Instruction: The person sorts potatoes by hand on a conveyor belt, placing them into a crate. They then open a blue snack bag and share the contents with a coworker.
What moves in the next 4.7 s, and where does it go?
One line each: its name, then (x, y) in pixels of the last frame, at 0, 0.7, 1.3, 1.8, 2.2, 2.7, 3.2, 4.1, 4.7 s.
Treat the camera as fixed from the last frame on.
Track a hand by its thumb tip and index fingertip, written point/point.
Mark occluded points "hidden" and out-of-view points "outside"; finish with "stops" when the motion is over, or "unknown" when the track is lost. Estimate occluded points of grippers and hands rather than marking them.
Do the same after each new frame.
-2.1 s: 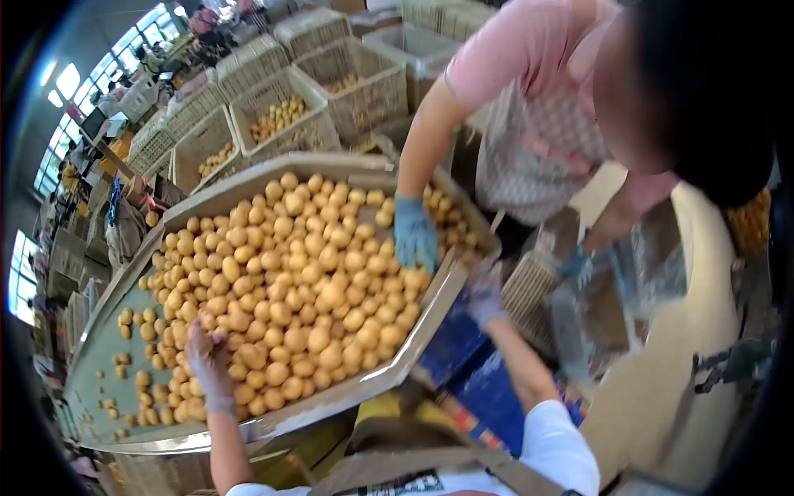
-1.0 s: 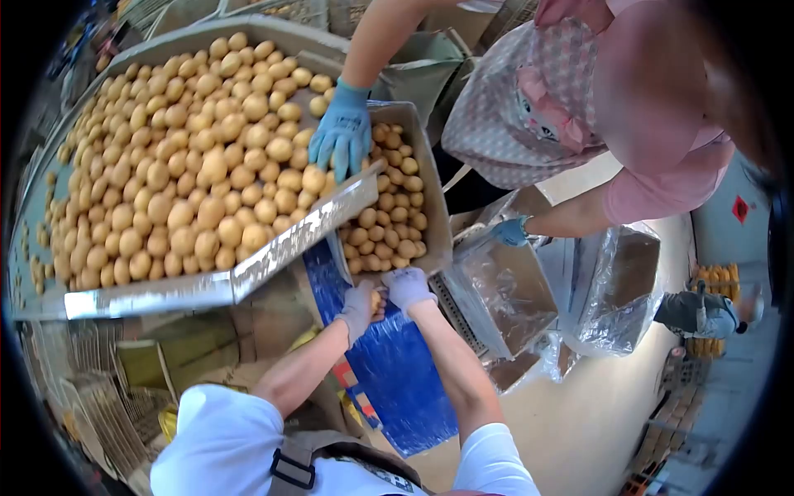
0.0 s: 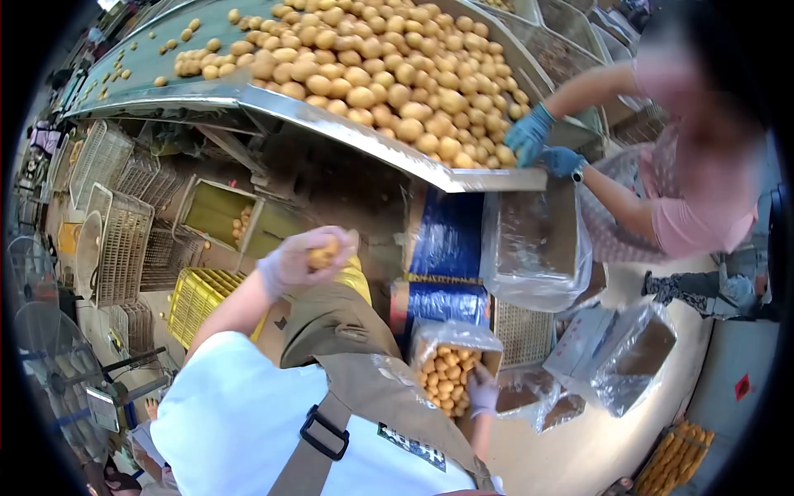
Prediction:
handful of blemished potatoes: hidden hidden hidden outside outside outside (229, 44) (157, 216) (185, 242)
pair of blemished potatoes: hidden hidden (378, 20) outside outside outside hidden hidden hidden
left hand: (321, 240)/(345, 242) (196, 58)/(192, 44) outside outside outside outside (208, 47)/(232, 24) (139, 238)/(142, 211) (160, 247)/(175, 234)
right hand: (470, 372)/(474, 363) (388, 30)/(390, 20) (381, 17)/(376, 13) outside outside outside (296, 23)/(300, 16) (292, 35)/(292, 26) (143, 120)/(152, 120)

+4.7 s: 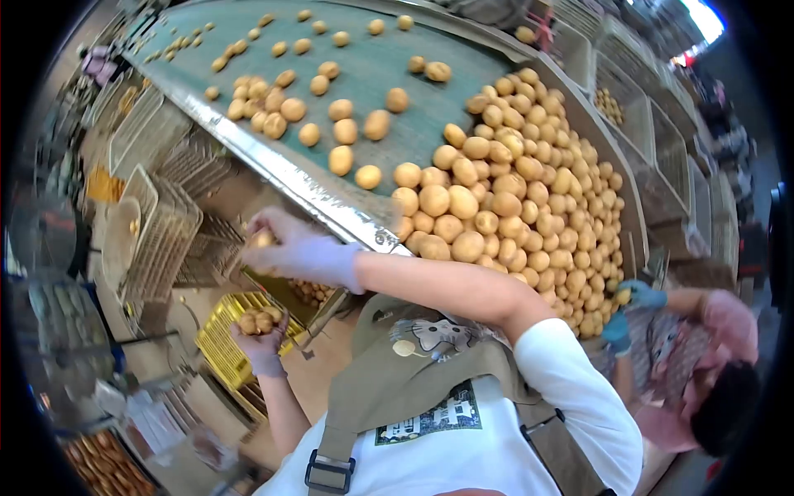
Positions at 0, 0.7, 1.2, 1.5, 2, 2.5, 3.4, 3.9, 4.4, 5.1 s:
handful of potatoes: hidden hidden hidden hidden (430, 171) (441, 175) (368, 216) hidden hidden hidden
left hand: (230, 322)/(246, 306) (404, 68)/(398, 52) (490, 120)/(474, 120) (501, 136)/(490, 127) (405, 146)/(455, 147) (416, 158)/(465, 158) (327, 196)/(370, 185) (346, 125)/(336, 102) (478, 123)/(471, 102) (441, 183)/(461, 162)
right hand: (248, 260)/(252, 232) (567, 269)/(571, 253) (527, 149)/(521, 143) (516, 138)/(523, 128) (512, 126)/(513, 128) (506, 148)/(499, 143) (567, 199)/(566, 175) (611, 221)/(621, 201) (601, 293)/(610, 282) (550, 180)/(555, 170)

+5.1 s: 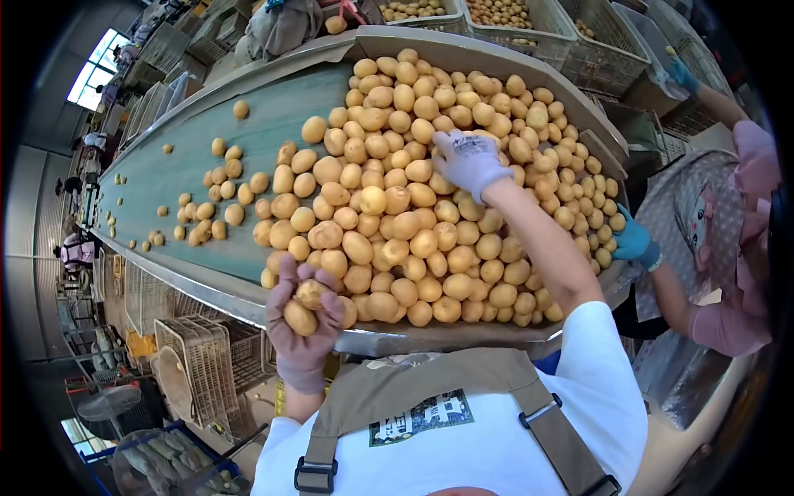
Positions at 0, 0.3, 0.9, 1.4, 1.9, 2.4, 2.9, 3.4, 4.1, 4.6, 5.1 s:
handful of potatoes: (305, 308) (370, 317) (319, 318) (343, 300) (336, 288) (248, 386) hidden hidden hidden hidden hidden
pair of potatoes: hidden hidden hidden hidden hidden hidden hidden hidden hidden (220, 335) (266, 361)
left hand: (280, 286)/(283, 258) (320, 276)/(374, 251) (286, 297)/(313, 269) (304, 279)/(340, 254) (382, 313)/(322, 249) (234, 399)/(227, 373) (260, 138)/(254, 117) (331, 88)/(335, 77) (337, 246)/(327, 230) (198, 326)/(211, 297) (259, 358)/(251, 352)
right hand: (438, 158)/(442, 141) (410, 206)/(405, 180) (401, 262)/(393, 237) (404, 212)/(409, 194) (375, 302)/(374, 261) (368, 302)/(348, 269) (427, 270)/(418, 234) (465, 246)/(461, 217) (330, 227)/(309, 207) (279, 195)/(275, 188) (343, 207)/(332, 195)

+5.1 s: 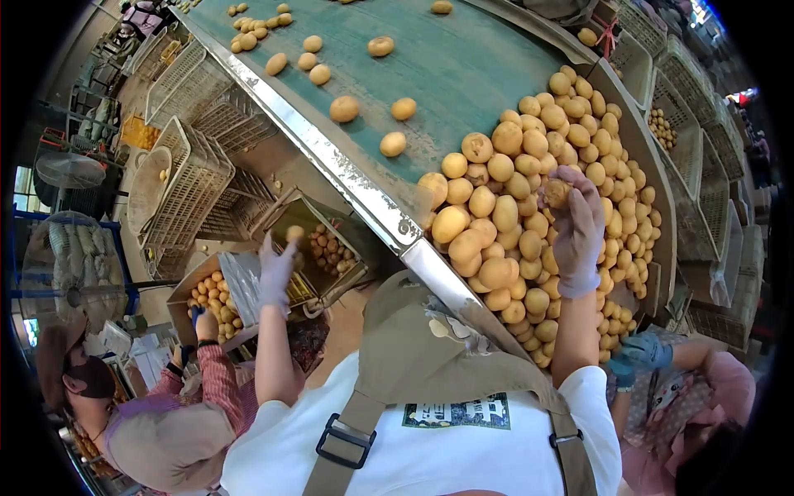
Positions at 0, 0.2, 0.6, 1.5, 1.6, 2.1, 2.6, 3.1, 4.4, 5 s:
brown blemished potato: (556, 193) (531, 214) (539, 252) hidden hidden hidden hidden hidden hidden hidden
handful of potatoes: hidden hidden hidden (429, 253) (431, 257) (429, 260) (283, 239) hidden hidden hidden
left hand: (292, 231)/(282, 216) (398, 208)/(410, 164) (431, 227)/(448, 187) (403, 216)/(452, 201) (394, 225)/(451, 204) (452, 282)/(451, 221) (260, 229)/(270, 225) (423, 207)/(461, 162) (566, 94)/(562, 73) (546, 45)/(553, 66)
right hand: (571, 192)/(561, 171) (545, 218)/(537, 196) (547, 260)/(548, 239) (478, 272)/(485, 237) (522, 202)/(528, 180) (498, 255)/(519, 225) (625, 246)/(634, 234) (639, 207)/(653, 202) (586, 285)/(602, 263) (583, 172)/(586, 155)

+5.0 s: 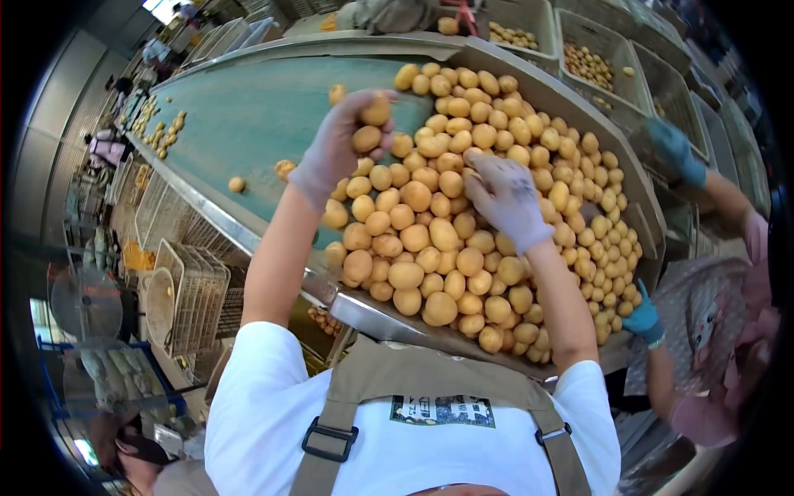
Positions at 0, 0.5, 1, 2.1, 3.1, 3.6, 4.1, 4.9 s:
pair of potatoes: (371, 124) (234, 339) (315, 360) hidden hidden hidden hidden hidden
round yellow potato: hidden hidden hidden hidden hidden hidden (496, 264) (486, 236)
left hand: (366, 91)/(394, 99) (214, 340)/(219, 335) (284, 336)/(315, 286) (350, 195)/(345, 158) (242, 290)/(226, 283) (427, 211)/(434, 160) (523, 235)/(533, 239) (500, 220)/(515, 220)
right hand: (472, 175)/(471, 156) (445, 185)/(440, 161) (360, 310)/(344, 303) (386, 262)/(384, 227) (547, 283)/(554, 262) (590, 227)/(602, 214) (576, 239)/(577, 224) (616, 249)/(613, 227)

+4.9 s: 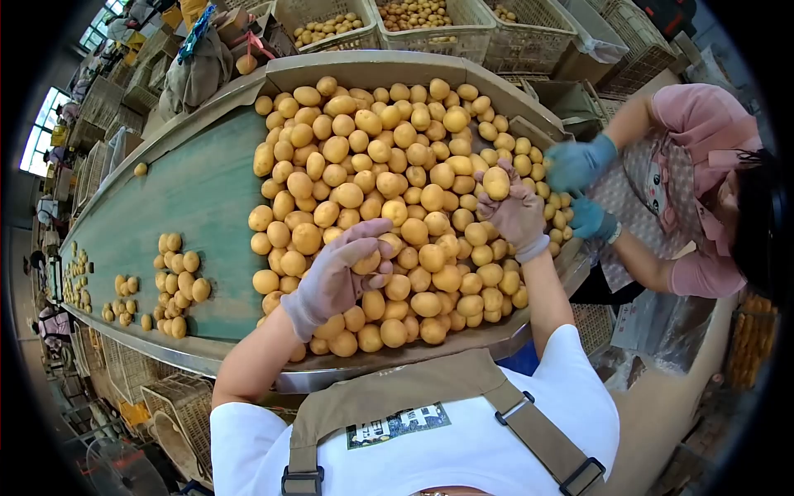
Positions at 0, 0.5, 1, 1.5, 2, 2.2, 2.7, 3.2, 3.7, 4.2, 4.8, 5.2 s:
yellow potato: (496, 184) (506, 174) (515, 165) outside hidden hidden hidden hidden hidden hidden hidden hidden
oval yellow potato: hidden hidden hidden hidden hidden hidden (511, 166) (499, 137) hidden hidden hidden hidden
left hand: (370, 239)/(388, 226) (382, 247)/(393, 231) (374, 246)/(385, 230) (363, 246)/(374, 227) (374, 248)/(391, 238) (374, 243)/(387, 229) (331, 268)/(340, 250) (345, 276)/(357, 258) (332, 273)/(345, 254) (335, 277)/(345, 259) (323, 292)/(327, 276) (324, 294)/(335, 274)
right hand: (514, 184)/(501, 164) (484, 175)/(490, 150) (529, 156)/(515, 141) (608, 28)/(616, 8) (528, 189)/(524, 173) (482, 171)/(479, 149) (532, 165)/(513, 142) (484, 169)/(460, 145) (486, 190)/(486, 168) (344, 254)/(335, 190) (246, 459)/(157, 425) unknown

